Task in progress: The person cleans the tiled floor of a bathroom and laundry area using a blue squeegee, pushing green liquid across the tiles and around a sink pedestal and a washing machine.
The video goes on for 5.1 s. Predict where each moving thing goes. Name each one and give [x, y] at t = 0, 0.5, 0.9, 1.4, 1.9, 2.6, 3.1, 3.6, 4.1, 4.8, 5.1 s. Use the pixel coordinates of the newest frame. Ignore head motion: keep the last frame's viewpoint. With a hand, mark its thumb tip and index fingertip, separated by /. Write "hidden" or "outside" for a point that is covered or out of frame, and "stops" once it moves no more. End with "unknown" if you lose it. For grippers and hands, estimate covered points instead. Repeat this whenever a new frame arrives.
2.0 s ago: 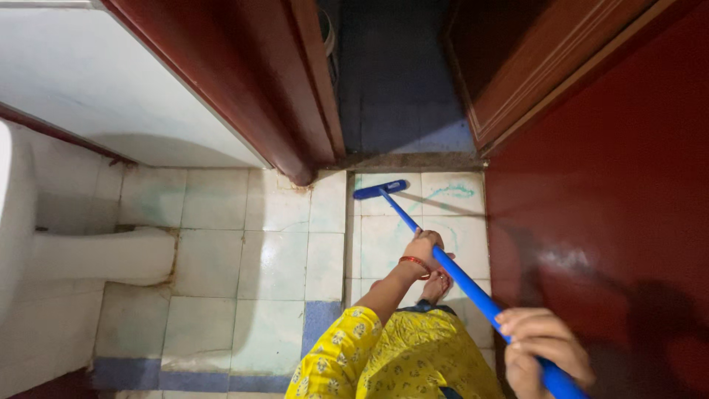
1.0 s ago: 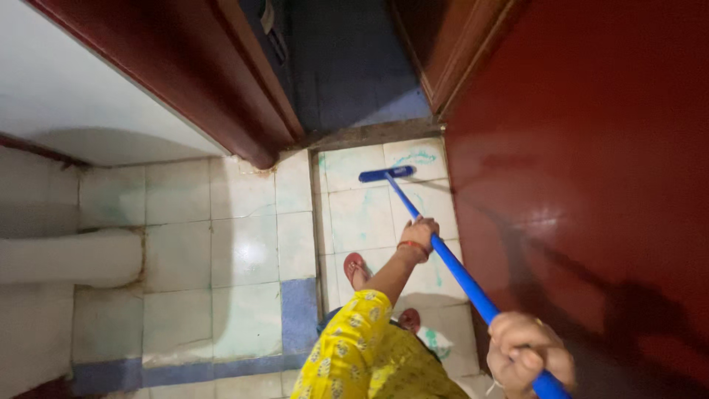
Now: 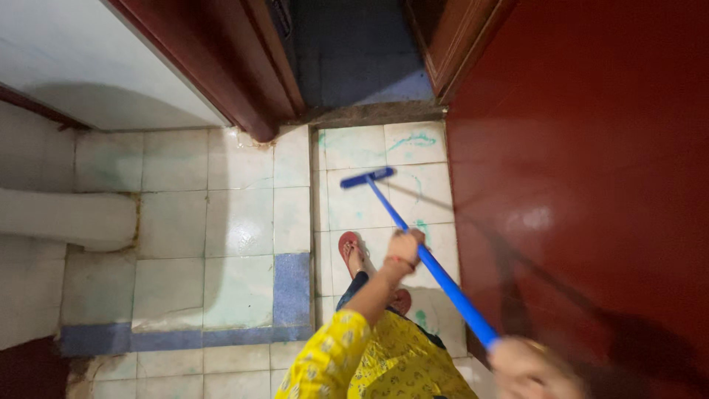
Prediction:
blue long-handled squeegee brush: [430, 263] [433, 266] [414, 272] [431, 245] [434, 232] [482, 258] [465, 254] [475, 261] [470, 250] [493, 237] [484, 248]
left hand: [429, 248]/[419, 244] [419, 255]/[419, 250] [415, 263]/[408, 257] [469, 276]/[459, 267] [472, 258]/[463, 252] [494, 252]/[474, 251] [479, 248]/[464, 251] [484, 254]/[477, 256] [473, 239]/[462, 242] [491, 237]/[488, 234] [481, 252]/[476, 252]
right hand: [510, 383]/[517, 371] outside/[520, 394] [424, 325]/[432, 322] [462, 271]/[462, 284] [472, 253]/[470, 269] [521, 294]/[512, 297] [475, 280]/[476, 284] [502, 285]/[493, 293] [489, 276]/[490, 288] [511, 257]/[507, 267] [498, 286]/[498, 294]

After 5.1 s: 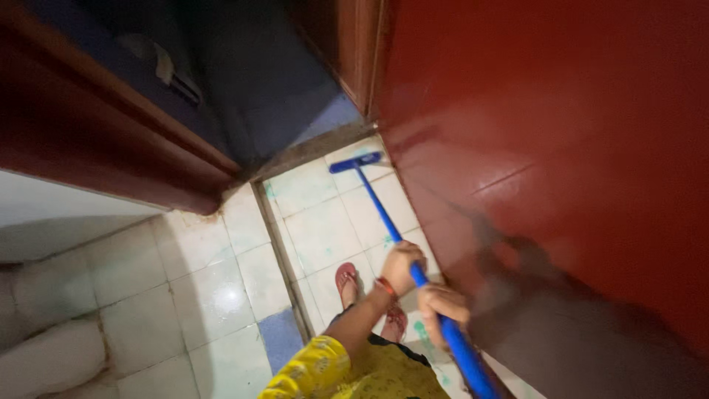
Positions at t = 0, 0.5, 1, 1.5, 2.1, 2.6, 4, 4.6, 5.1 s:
blue long-handled squeegee brush: [418, 274] [438, 260] [467, 309] [456, 312] [474, 327] [469, 319] [434, 370] outside outside
left hand: [426, 275]/[421, 276] [442, 253]/[435, 254] [468, 317]/[461, 307] [489, 355]/[483, 346] [473, 327]/[467, 313] [467, 308]/[463, 301] [441, 357]/[422, 355] outside outside
right hand: [426, 313]/[430, 319] [461, 277]/[464, 294] [494, 320]/[489, 330] [512, 369]/[508, 373] [519, 389]/[514, 384] [508, 366]/[513, 379] outside outside outside

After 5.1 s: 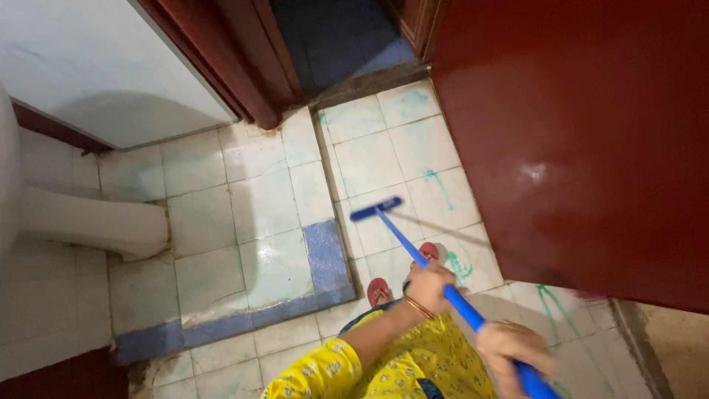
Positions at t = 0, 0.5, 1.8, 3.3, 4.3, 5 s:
blue long-handled squeegee brush: [454, 297] [395, 255] [497, 309] [522, 272] [503, 265] [503, 271]
left hand: [462, 295]/[442, 296] [401, 240]/[393, 236] [486, 288]/[475, 283] [502, 269]/[503, 266] [484, 254]/[479, 249] [506, 304]/[505, 297]
right hand: [489, 358]/[493, 357] [402, 288]/[407, 290] [534, 355]/[535, 361] [590, 326]/[586, 335] [549, 303]/[550, 314] [521, 326]/[532, 332]

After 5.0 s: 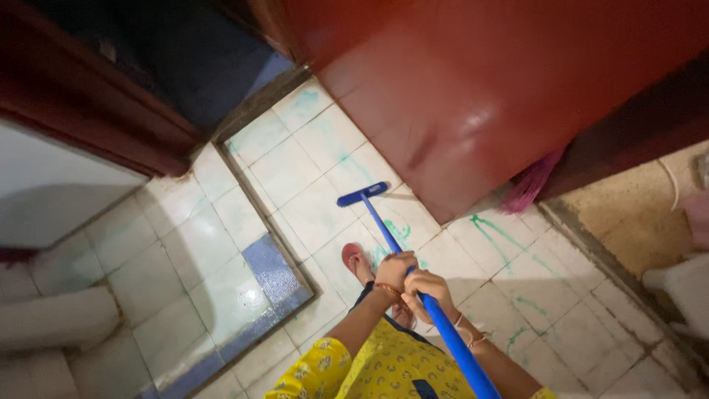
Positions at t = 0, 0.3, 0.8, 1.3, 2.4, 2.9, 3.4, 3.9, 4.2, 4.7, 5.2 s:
blue long-handled squeegee brush: [394, 246] [410, 251] [425, 264] [428, 275] [447, 308] outside [413, 367] [414, 359] [449, 396] [430, 364] [467, 368]
left hand: [419, 274]/[417, 268] [440, 277]/[438, 274] [464, 291]/[459, 287] [466, 302]/[460, 298] [488, 329]/[481, 324] outside [445, 384]/[444, 380] [449, 377]/[447, 373] outside [465, 382]/[463, 376] [472, 360]/[471, 352]
right hand: [400, 292]/[411, 294] [417, 290]/[425, 292] [458, 296]/[461, 307] [456, 312]/[463, 325] [498, 343]/[499, 356] outside outside outside outside outside [483, 396]/outside

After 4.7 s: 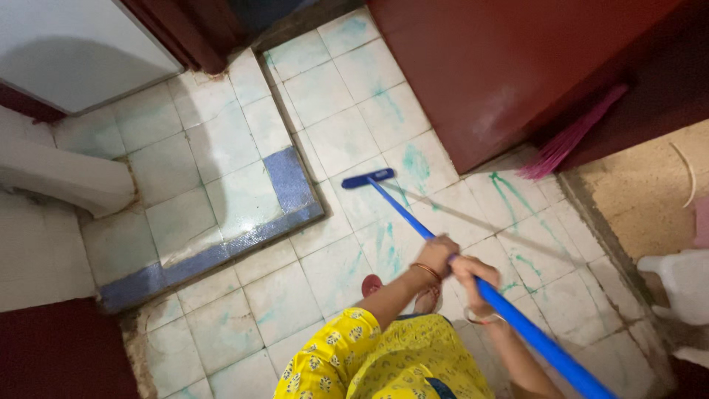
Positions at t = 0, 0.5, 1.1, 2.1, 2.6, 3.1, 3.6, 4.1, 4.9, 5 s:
blue long-handled squeegee brush: [427, 234] [463, 239] [493, 234] [571, 220] [613, 239] [622, 217] [624, 227] [560, 188] [553, 186] [559, 185]
left hand: [455, 262]/[454, 258] [465, 245]/[466, 239] [493, 245]/[491, 237] [556, 227]/[552, 221] [593, 253]/[590, 240] [597, 229]/[604, 223] [580, 230]/[589, 229] [569, 216]/[572, 218] [572, 223]/[572, 216] [576, 227]/[577, 222]
right hand: [462, 269]/[456, 269] [478, 245]/[474, 252] [516, 234]/[515, 250] [618, 222]/[612, 231] [669, 242]/[670, 256] [688, 218]/[686, 229] [676, 242]/[679, 244] [639, 235]/[644, 244] [655, 272]/[658, 235] [685, 286]/[674, 256]

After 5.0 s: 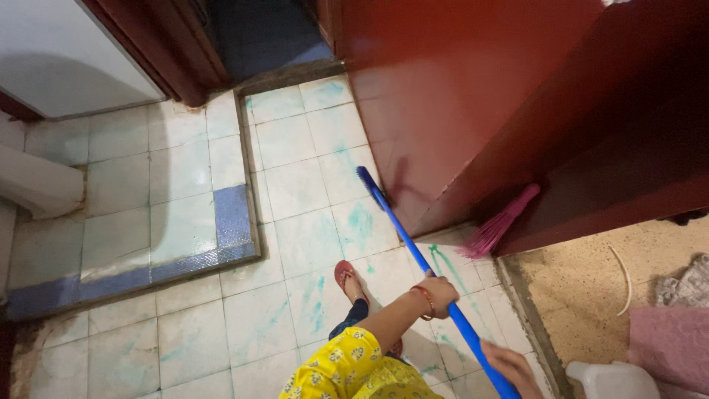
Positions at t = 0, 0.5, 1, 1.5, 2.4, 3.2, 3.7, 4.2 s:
blue long-handled squeegee brush: [427, 268] [444, 293] [431, 269] [447, 281] [427, 261] [443, 279] [459, 296] [393, 307]
left hand: [442, 311]/[446, 308] [473, 338]/[471, 334] [449, 309]/[448, 305] [455, 286]/[440, 280] [460, 298]/[455, 292] [448, 286]/[446, 282] [464, 300]/[460, 295] [397, 311]/[393, 303]
right hand: [494, 385]/[489, 354] [523, 380]/[522, 364] [506, 376]/[505, 377] [483, 334]/[483, 336] [460, 285]/[454, 289] [451, 283]/[451, 296] [478, 296]/[479, 303] [404, 298]/[411, 311]

